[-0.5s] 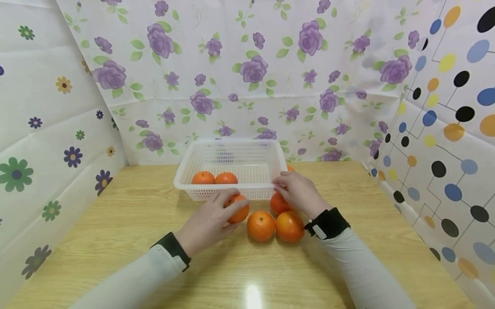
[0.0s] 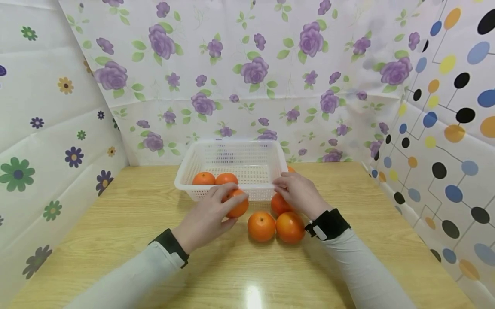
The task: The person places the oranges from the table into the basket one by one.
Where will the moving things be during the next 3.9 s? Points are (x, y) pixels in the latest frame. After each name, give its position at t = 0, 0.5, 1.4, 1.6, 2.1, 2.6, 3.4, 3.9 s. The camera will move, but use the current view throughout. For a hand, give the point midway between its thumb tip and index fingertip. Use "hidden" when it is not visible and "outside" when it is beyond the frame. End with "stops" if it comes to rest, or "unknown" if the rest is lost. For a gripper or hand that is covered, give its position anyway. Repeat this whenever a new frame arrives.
orange: (236, 203) (234, 193) (229, 176) (227, 172) (224, 162) (222, 154) (217, 150) (217, 155)
left hand: (239, 208) (238, 199) (233, 179) (233, 177) (229, 167) (225, 156) (220, 149) (219, 154)

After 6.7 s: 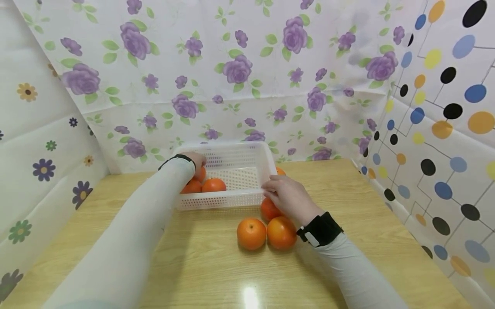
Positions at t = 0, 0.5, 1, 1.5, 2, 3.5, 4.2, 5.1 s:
left hand: (203, 165) (198, 166) (201, 160) (202, 169) (199, 183) (196, 193) stops
right hand: (259, 191) (259, 191) (259, 191) (258, 191) (259, 191) (268, 187) (283, 175) (282, 192)

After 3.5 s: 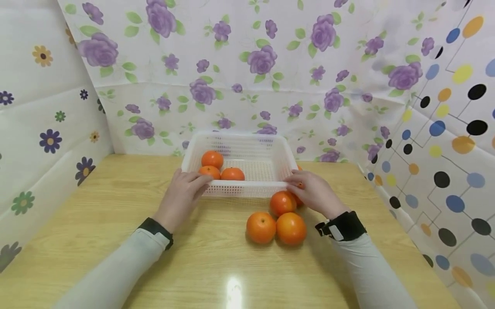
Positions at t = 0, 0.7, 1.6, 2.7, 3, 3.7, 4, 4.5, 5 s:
orange: (297, 197) (297, 197) (297, 197) (298, 190) (298, 190) (301, 192) (304, 194) (310, 194) (317, 190)
right hand: (282, 183) (298, 173) (294, 189) (292, 188) (293, 188) (295, 192) (297, 194) (303, 193) (311, 187)

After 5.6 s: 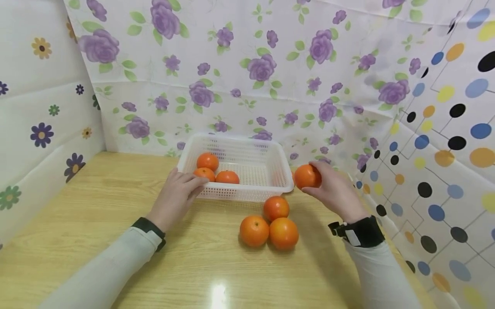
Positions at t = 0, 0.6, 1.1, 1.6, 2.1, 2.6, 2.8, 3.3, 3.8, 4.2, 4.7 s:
orange: (307, 178) (276, 166) (267, 167) (261, 166) (258, 169) (255, 175) (253, 180) stops
right hand: (301, 177) (272, 166) (262, 166) (256, 166) (253, 169) (249, 174) (249, 177) (248, 178) (247, 179) (247, 180) (250, 175)

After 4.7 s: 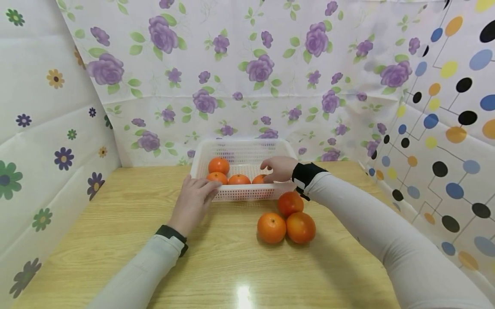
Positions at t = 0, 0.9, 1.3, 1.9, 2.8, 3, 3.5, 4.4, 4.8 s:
right hand: (260, 175) (278, 152) (288, 151) (301, 158) (297, 169) (295, 170) (290, 171) (286, 172) (286, 171)

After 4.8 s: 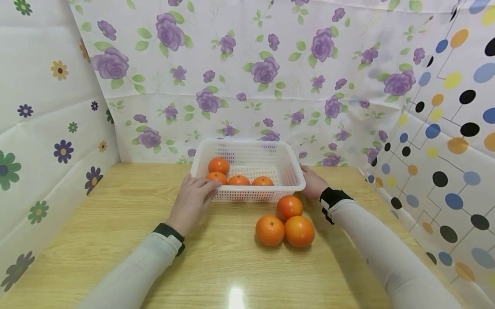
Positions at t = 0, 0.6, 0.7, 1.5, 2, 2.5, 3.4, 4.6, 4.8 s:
orange: hidden hidden hidden (302, 177) (308, 179) (313, 179) (319, 173) (309, 164) (305, 161)
right hand: (286, 174) (286, 175) (286, 175) (290, 176) (297, 177) (305, 176) (311, 171) (299, 162) (296, 160)

